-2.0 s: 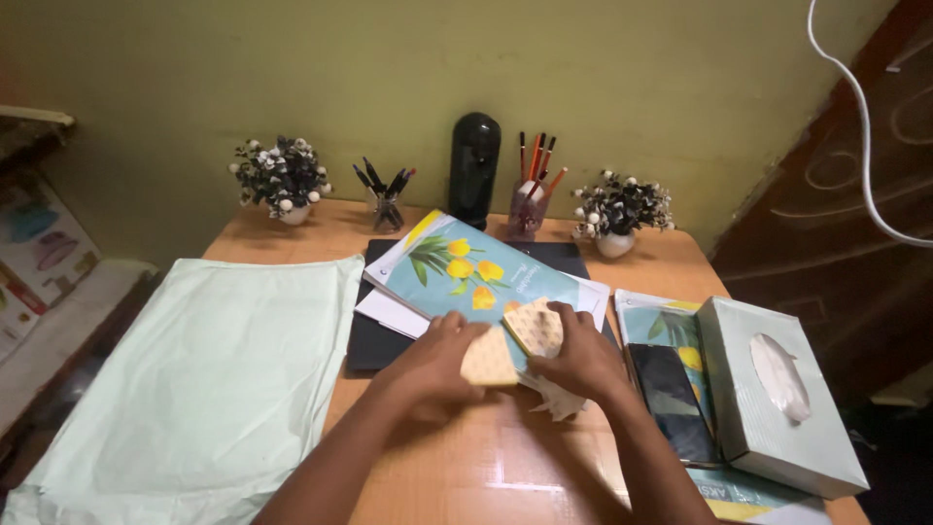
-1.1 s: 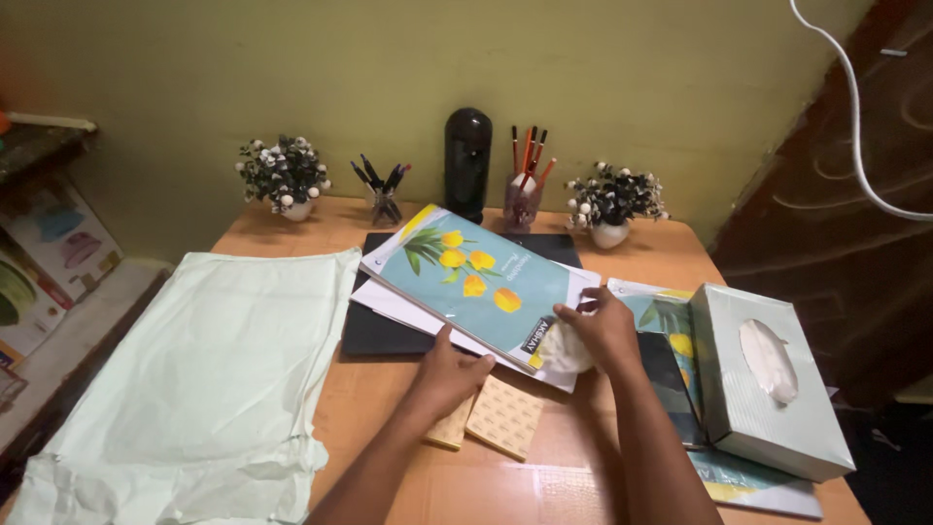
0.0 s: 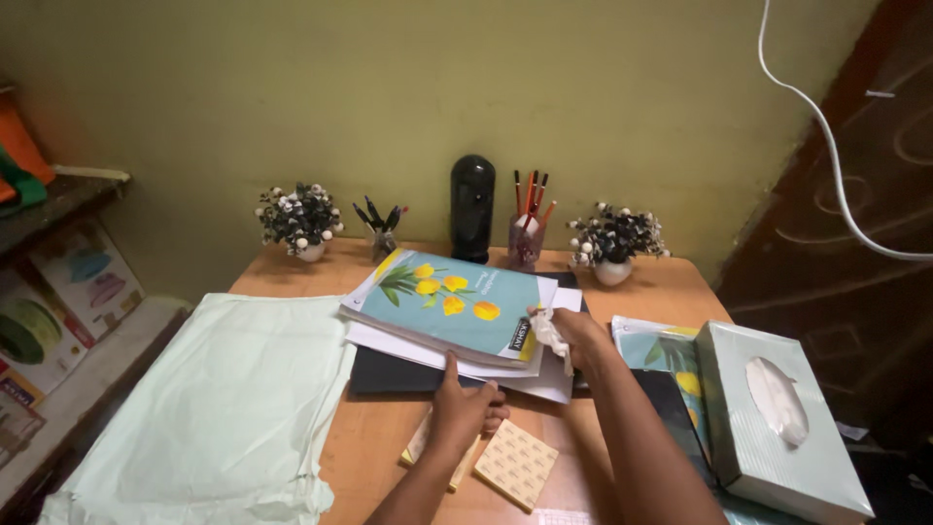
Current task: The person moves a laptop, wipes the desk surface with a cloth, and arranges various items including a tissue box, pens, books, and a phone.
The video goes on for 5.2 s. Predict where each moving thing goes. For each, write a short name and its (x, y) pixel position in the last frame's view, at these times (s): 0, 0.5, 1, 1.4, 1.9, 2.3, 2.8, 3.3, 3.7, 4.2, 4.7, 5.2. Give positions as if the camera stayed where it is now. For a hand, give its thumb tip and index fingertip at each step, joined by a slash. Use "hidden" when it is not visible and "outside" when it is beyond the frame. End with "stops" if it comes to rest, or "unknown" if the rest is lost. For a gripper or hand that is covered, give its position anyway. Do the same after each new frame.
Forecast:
notebook with tulip and motorbike covers: (445, 303) (458, 307) (480, 320) (482, 326) (484, 323) (481, 325) (540, 338) (552, 317) (539, 292) (506, 316) (446, 351) (446, 351)
blank white sheets with binder clip: (430, 354) (430, 354) (430, 354) (430, 354) (430, 354) (430, 354) (430, 354) (478, 334) (366, 261) (504, 351) (511, 384) (501, 383)
printed sheets with binder clip: hidden hidden hidden hidden hidden hidden hidden hidden (374, 268) (517, 360) (482, 398) (482, 398)
crumpled white tissue: (550, 334) (560, 348) (570, 368) (569, 376) (564, 424) (560, 417) (593, 427) (640, 441) (600, 440) (572, 435) (617, 401) (599, 392)
left hand: (492, 384)/(445, 358) (489, 381)/(448, 355) (490, 377)/(441, 355) (508, 406)/(483, 375) (507, 415)/(484, 373) (506, 412)/(488, 379) (506, 410)/(488, 367) (519, 376)/(541, 349) (307, 299)/(314, 296) (417, 330)/(428, 312) (405, 414)/(441, 395) (430, 358)/(423, 337)
right hand: (539, 309)/(529, 313) (554, 326)/(545, 332) (570, 338)/(573, 343) (562, 346)/(584, 332) (528, 398)/(537, 351) (547, 387)/(534, 354) (619, 399)/(616, 346) (649, 371)/(667, 336) (614, 381)/(617, 349) (557, 389)/(555, 373) (571, 355)/(592, 337) (565, 352)/(583, 347)

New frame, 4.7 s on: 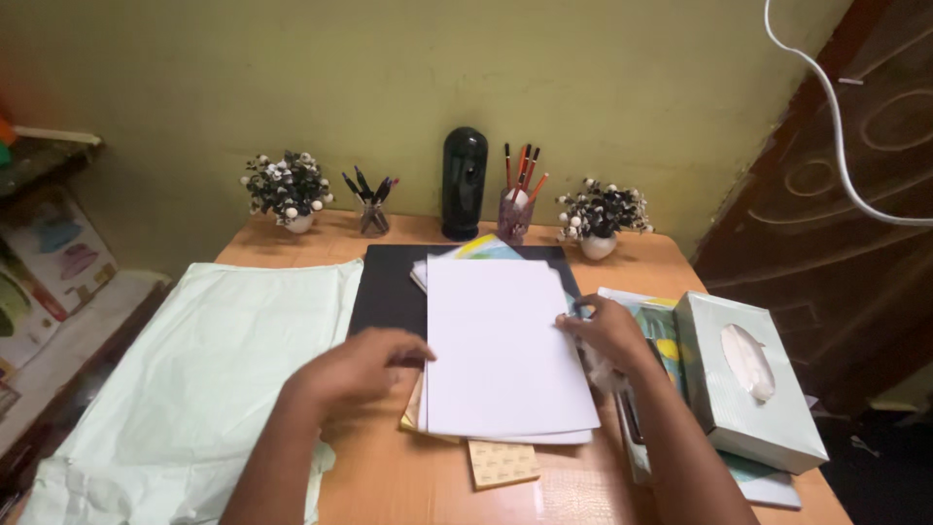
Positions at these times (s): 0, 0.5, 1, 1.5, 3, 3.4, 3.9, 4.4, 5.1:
blank white sheets with binder clip: (503, 347) (492, 342) (492, 338) (500, 283) (218, 377) (202, 385) stops
printed sheets with binder clip: (532, 437) (532, 437) (532, 437) (532, 437) (532, 437) (532, 437) (532, 437) (508, 361) (477, 357)
crumpled white tissue: (601, 366) (584, 358) (577, 361) hidden (345, 430) (363, 443) (514, 381) (563, 377) (553, 367)
left hand: (398, 378)/(433, 360) (419, 327)/(411, 307) (425, 322)/(418, 309) (357, 289)/(441, 295) (145, 371)/(127, 355) (295, 395)/(271, 348) (351, 372)/(352, 337) (451, 358)/(444, 348) (429, 376)/(402, 334)
right hand: (558, 323)/(577, 307) (551, 320)/(568, 315) (536, 317)/(564, 297) (539, 307)/(550, 297) (304, 394)/(303, 372) (310, 411)/(311, 389) (483, 333)/(491, 318) (554, 346)/(587, 333) (536, 329)/(561, 317)

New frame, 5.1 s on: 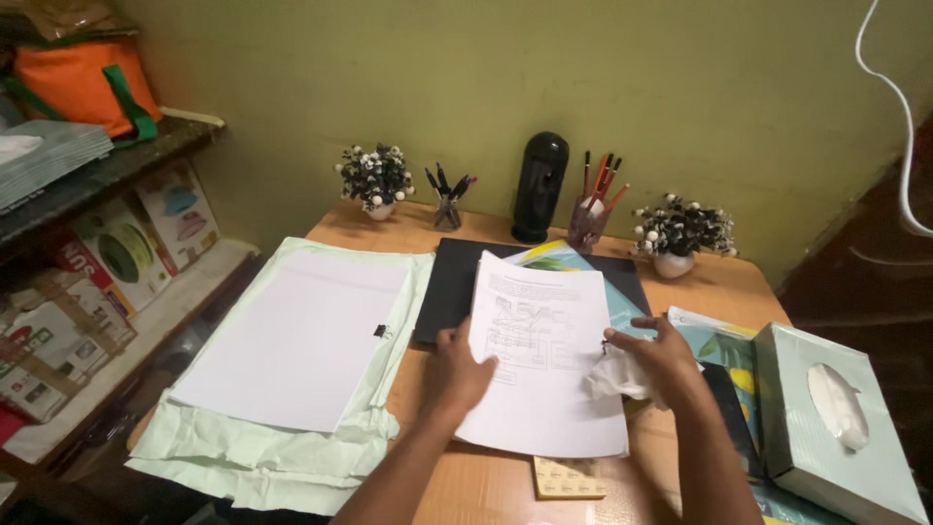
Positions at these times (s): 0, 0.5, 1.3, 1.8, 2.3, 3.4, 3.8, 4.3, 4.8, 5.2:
printed sheets with binder clip: (542, 354) (532, 351) (387, 328) (311, 349) (303, 343) (295, 338) stops
crumpled white tissue: (618, 376) (604, 392) (427, 338) (406, 421) (377, 417) (535, 308) (500, 262) (576, 246) (675, 330) (575, 292)
left hand: (493, 365)/(470, 322) (480, 361)/(485, 330) (374, 344)/(371, 306) (240, 359)/(235, 340) (227, 360)/(214, 334) (518, 312)/(485, 255) (512, 313)/(491, 246) (521, 309)/(502, 273) (529, 310)/(495, 268) (531, 317)/(494, 268)
right hand: (606, 336)/(632, 328) (575, 350)/(593, 350) (390, 259)/(400, 284) (375, 374)/(385, 371) (344, 377)/(360, 361) (553, 339)/(540, 313) (506, 279)/(499, 264) (558, 262)/(583, 245) (627, 359)/(679, 336) (570, 345)/(567, 313)

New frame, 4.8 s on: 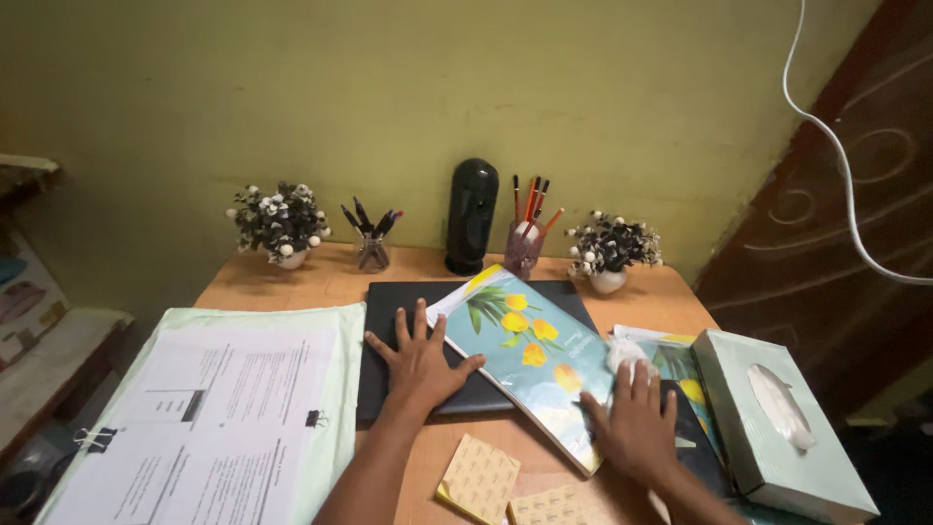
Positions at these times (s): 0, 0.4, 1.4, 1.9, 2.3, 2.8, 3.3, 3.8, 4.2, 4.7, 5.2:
notebook with tulip and motorbike covers: (542, 362) (542, 362) (488, 339) (504, 375) (511, 376) (494, 407) (499, 398) (496, 410) (496, 407) (495, 404) (363, 409)
crumpled white tissue: (627, 357) (524, 331) (479, 372) (450, 398) (408, 330) (431, 377) (479, 458) (465, 357) (531, 408) (579, 438) (436, 474)
left hand: (482, 362)/(438, 318) (485, 369)/(436, 317) (354, 304)/(419, 286) (370, 315)/(385, 302) (383, 315)/(387, 302) (400, 330)/(355, 304) (398, 331)/(363, 297) (398, 326)/(380, 298) (397, 326)/(377, 298) (437, 345)/(390, 313) (295, 466)/(300, 398)
right hand: (586, 395)/(630, 361) (527, 390)/(519, 354) (504, 400)/(491, 370) (456, 446)/(439, 399) (411, 338)/(407, 311) (427, 384)/(428, 337) (504, 524)/(476, 455) (459, 349)/(470, 314) (523, 409)/(542, 363) (571, 434)/(590, 403) (444, 432)/(456, 399)

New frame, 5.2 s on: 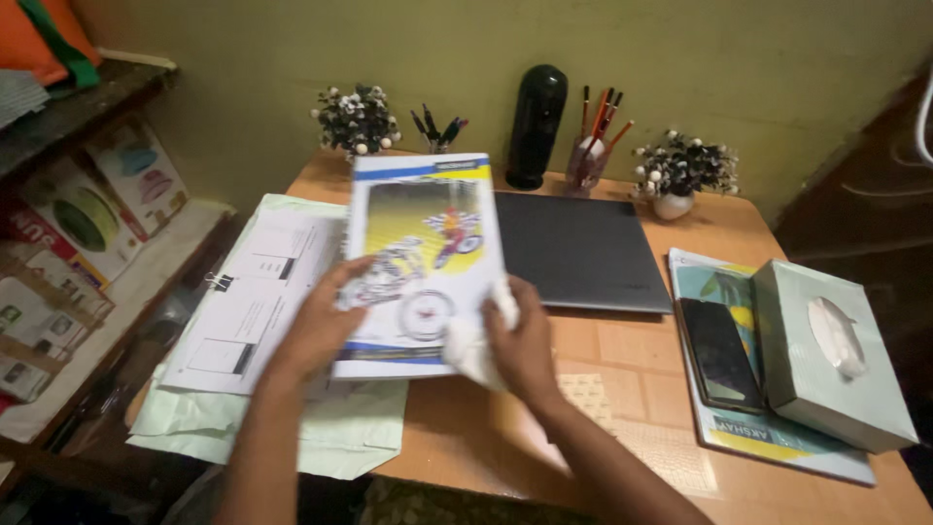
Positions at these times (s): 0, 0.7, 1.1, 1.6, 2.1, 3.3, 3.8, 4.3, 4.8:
yellow sticky note pad with patterned back: (501, 356) (501, 356) (501, 356) (532, 378) (499, 322) (347, 319) stops
yellow sticky note pad with patterned back: (582, 404) (582, 404) (582, 404) (582, 404) (582, 404) (600, 441) (452, 309) (480, 322) (488, 341)
notebook with tulip and motorbike covers: (420, 265) (327, 302) stops
crumpled white tissue: (478, 340) (507, 329) (519, 345) (512, 318) (491, 285) (547, 306) (613, 289) (526, 288) (495, 314)
left hand: (361, 315)/(368, 263) (506, 384)/(502, 351) (506, 391)/(508, 332) (557, 403)/(512, 318) (476, 308)/(511, 298) (617, 480)/(611, 411) (428, 289)/(470, 304) (452, 304)/(493, 313) (473, 318)/(507, 305)
right hand: (488, 305)/(501, 282) (512, 385)/(517, 331) (509, 399)/(521, 337) (522, 321)/(514, 317) (503, 335)/(496, 291) (562, 316)/(541, 289) (602, 286)/(613, 289) (521, 324)/(516, 280) (508, 339)/(496, 320)

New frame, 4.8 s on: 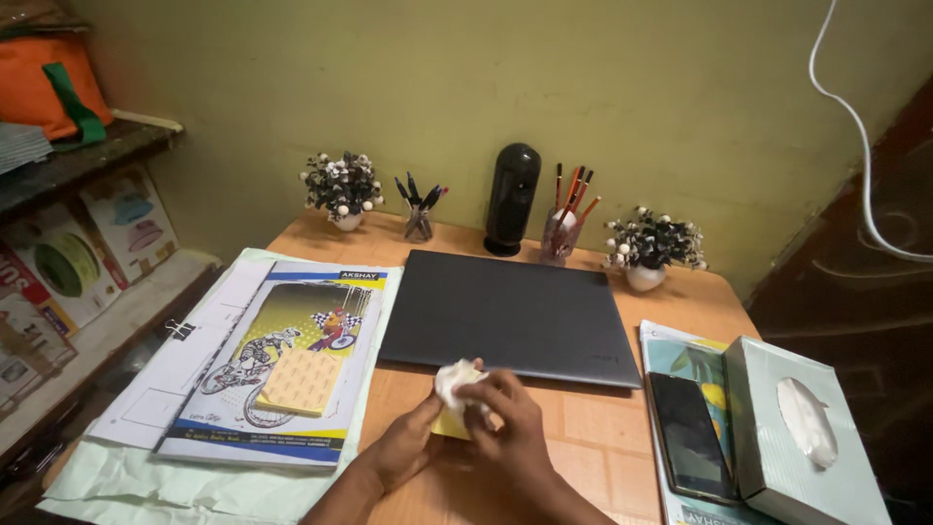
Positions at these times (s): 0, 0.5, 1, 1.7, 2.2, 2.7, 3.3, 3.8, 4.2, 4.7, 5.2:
yellow sticky note pad with patterned back: (455, 411) (441, 374) (434, 406) (479, 386) (450, 355) (331, 347) (292, 328) (307, 330) stops
crumpled white tissue: (459, 384) (433, 437) (439, 409) (478, 375) (443, 399) (462, 393) (478, 397) (701, 404) (716, 425) (641, 431) (739, 452)
black smartphone: (691, 436) (691, 436) (691, 436) (691, 436) (691, 436) (691, 436) (691, 436) (685, 448) (681, 450) (565, 422) (371, 310)
left hand: (438, 386)/(475, 374) (403, 361)/(441, 346) (421, 371)/(449, 346) (456, 393)/(476, 379) (425, 370)/(444, 363) (321, 358)/(293, 326) (311, 345)/(299, 316) (613, 492)/(626, 452) (634, 455)/(633, 433) (560, 416)/(563, 407) (379, 315)/(332, 294)
right hand: (471, 410)/(459, 390) (452, 462)/(441, 446) (451, 437)/(442, 417) (474, 393)/(481, 374) (449, 427)/(437, 402) (471, 419)/(455, 395) (464, 424)/(460, 393) (660, 427)/(690, 426) (641, 457)/(704, 448) (594, 452)/(639, 437) (705, 455)/(761, 435)

